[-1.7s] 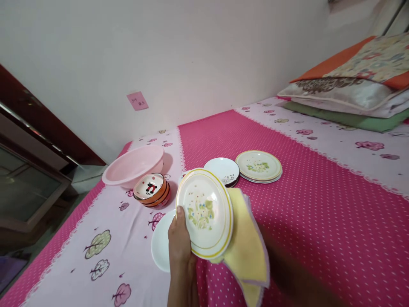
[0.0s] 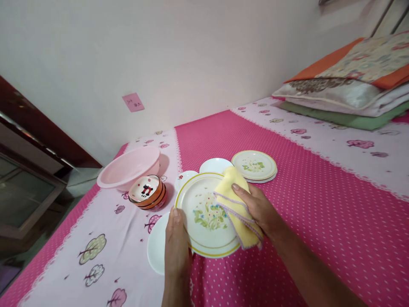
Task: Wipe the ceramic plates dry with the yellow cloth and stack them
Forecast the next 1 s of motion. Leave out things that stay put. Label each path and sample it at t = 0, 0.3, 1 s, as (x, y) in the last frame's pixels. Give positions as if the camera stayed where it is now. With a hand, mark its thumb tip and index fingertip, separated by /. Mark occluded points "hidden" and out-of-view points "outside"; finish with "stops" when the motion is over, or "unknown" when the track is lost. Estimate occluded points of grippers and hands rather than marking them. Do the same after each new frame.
yellow-rimmed floral ceramic plate: hidden (211, 215) (191, 211)
yellow cloth: (238, 205) (231, 195) (220, 240)
right hand: (231, 184)/(226, 188) (230, 189)/(233, 175) (210, 242)/(200, 234)

